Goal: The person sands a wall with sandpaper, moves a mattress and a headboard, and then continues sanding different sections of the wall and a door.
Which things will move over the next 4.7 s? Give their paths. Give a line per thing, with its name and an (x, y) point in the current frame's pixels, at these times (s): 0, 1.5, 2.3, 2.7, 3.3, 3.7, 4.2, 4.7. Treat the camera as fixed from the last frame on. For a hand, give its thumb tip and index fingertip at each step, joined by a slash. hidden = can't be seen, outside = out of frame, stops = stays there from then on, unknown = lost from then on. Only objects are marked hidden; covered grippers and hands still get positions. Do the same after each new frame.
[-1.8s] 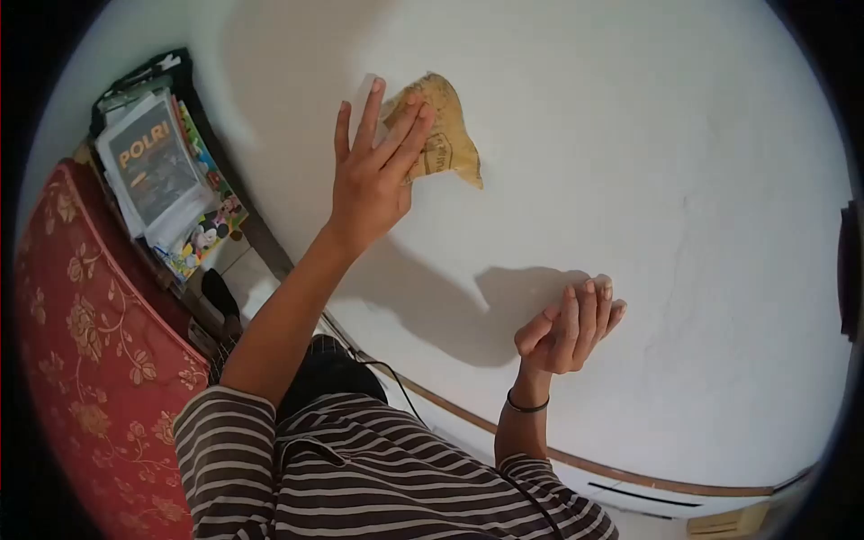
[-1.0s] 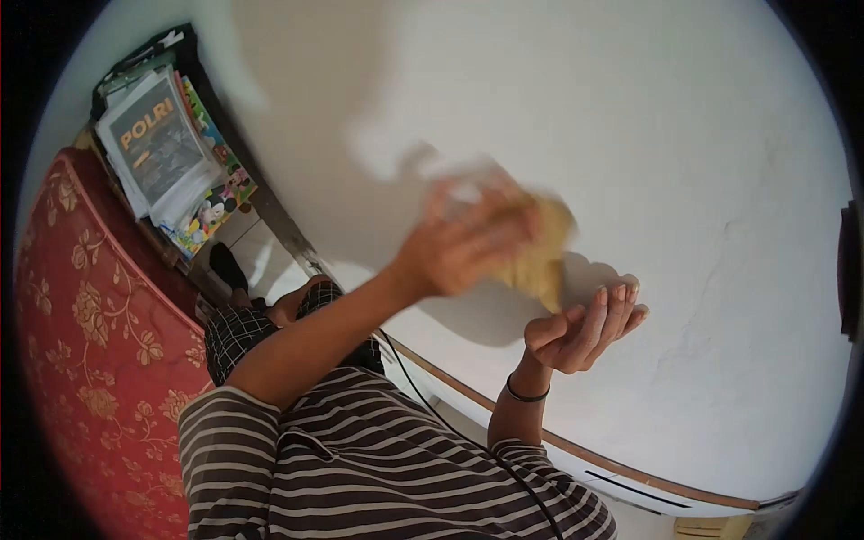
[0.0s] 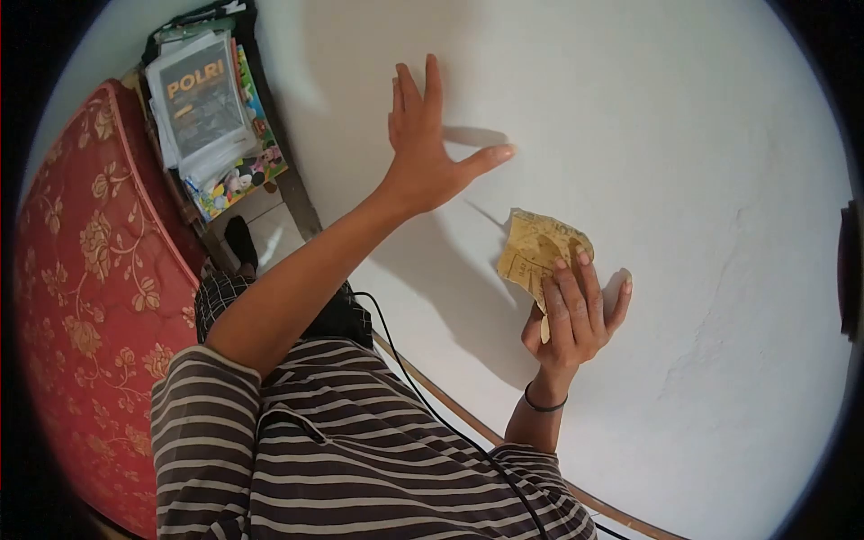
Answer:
left hand: (507, 159)/(428, 62) (512, 106)/(415, 49) (514, 102)/(419, 45) (525, 99)/(416, 43) (476, 78)/(395, 52) (484, 73)/(395, 52) unknown
right hand: (550, 297)/(542, 286) (554, 304)/(550, 279) (559, 301)/(554, 282) (560, 302)/(556, 281) (563, 303)/(558, 282) stops

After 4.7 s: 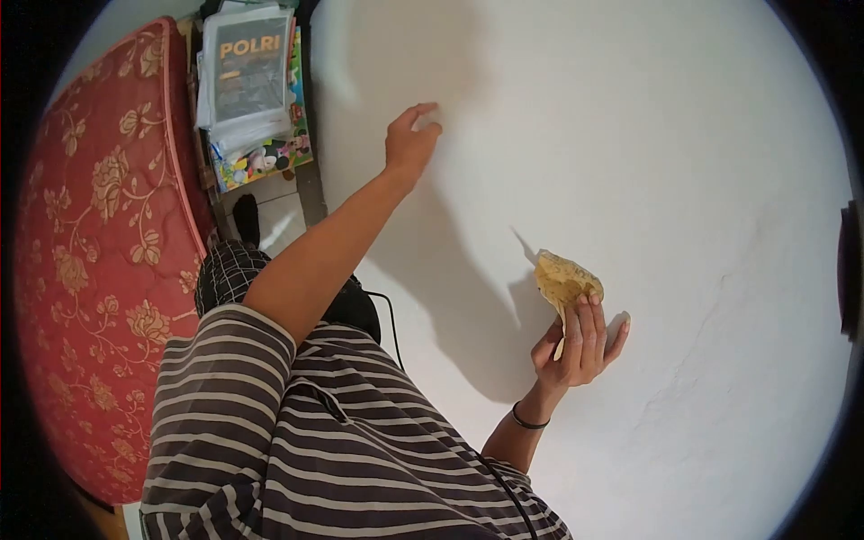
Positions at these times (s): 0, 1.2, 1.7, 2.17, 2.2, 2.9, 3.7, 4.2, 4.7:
left hand: (447, 116)/(434, 107) (478, 116)/(409, 106) (479, 116)/(410, 107) (477, 111)/(410, 107) (477, 109)/(410, 107) (482, 104)/(413, 99) (453, 105)/(395, 119) (449, 102)/(399, 120) (453, 108)/(401, 120)

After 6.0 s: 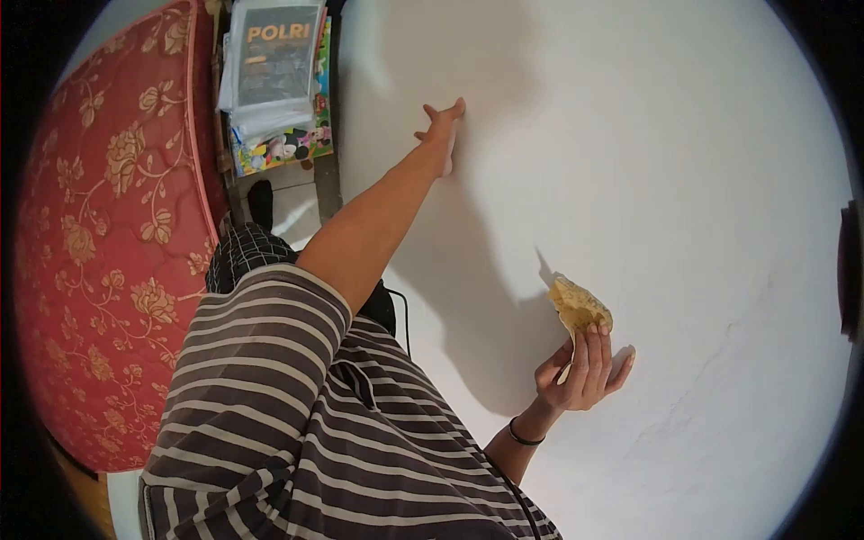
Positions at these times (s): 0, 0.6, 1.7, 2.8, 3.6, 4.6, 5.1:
yellow-backed piece of sandpaper: hidden hidden (562, 344) (659, 370) (639, 375) (752, 171) (760, 168)
left hand: (464, 97)/(422, 112) (459, 96)/(425, 111) (524, 341)/(576, 344) (621, 378)/(656, 369) (613, 369)/(651, 371) (724, 179)/(761, 170) (730, 180)/(766, 169)
right hand: (580, 347)/(582, 330) (579, 348)/(582, 329) (559, 394)/(583, 388) outside (569, 501)/(574, 488) (655, 356)/(632, 345) (663, 355)/(635, 349)

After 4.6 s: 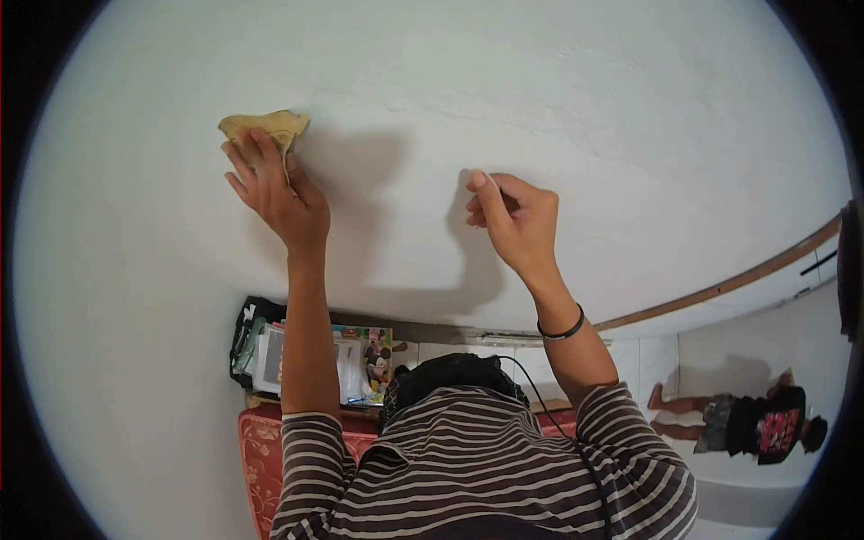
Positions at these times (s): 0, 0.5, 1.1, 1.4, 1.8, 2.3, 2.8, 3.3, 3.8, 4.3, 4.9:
yellow-backed piece of sandpaper: (267, 132) (258, 133) (262, 135) (382, 175) (606, 262) (771, 291) (803, 287) (801, 295) (827, 274) hidden hidden
left hand: (288, 157)/(260, 126) (284, 157)/(254, 128) (287, 160)/(255, 130) (370, 207)/(378, 174) (570, 250)/(590, 239) (732, 239)/(756, 224) (781, 248)/(795, 238) (788, 290)/(800, 279) (764, 271)/(775, 258) (723, 242)/(729, 228) (721, 240)/(728, 228)
right hand: (476, 175)/(471, 194) (472, 167)/(471, 194) (472, 167)/(471, 195) (483, 222)/(494, 186) (595, 258)/(597, 224) (767, 292)/(781, 294) (796, 281)/(804, 286) (795, 302)/(808, 296) (817, 274)/(834, 275) unknown

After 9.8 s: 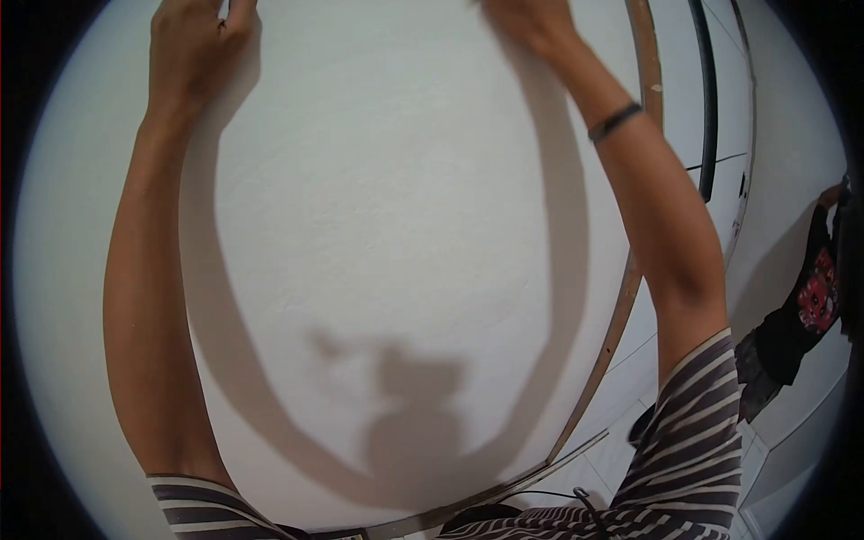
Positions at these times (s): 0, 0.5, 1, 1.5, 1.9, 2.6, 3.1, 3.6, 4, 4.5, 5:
yellow-backed piece of sandpaper: hidden (414, 32) (619, 44) (752, 424) (753, 403) (563, 256) (507, 244) (484, 254) (455, 256) (526, 110) (533, 160)
left hand: outside (261, 11)/outside (285, 32)/(287, 14) outside outside (282, 38)/(274, 9) (289, 57)/(287, 30) (320, 41)/(310, 17) (339, 0)/outside outside (352, 38)/(360, 2)
right hand: outside (448, 5)/outside (631, 46)/(618, 34) (816, 359)/(832, 359) (814, 340)/(824, 341) (538, 285)/(543, 257) (518, 248)/(514, 224) (501, 249)/(486, 227) (476, 243)/(449, 221) (505, 161)/(496, 116) (512, 187)/(519, 157)

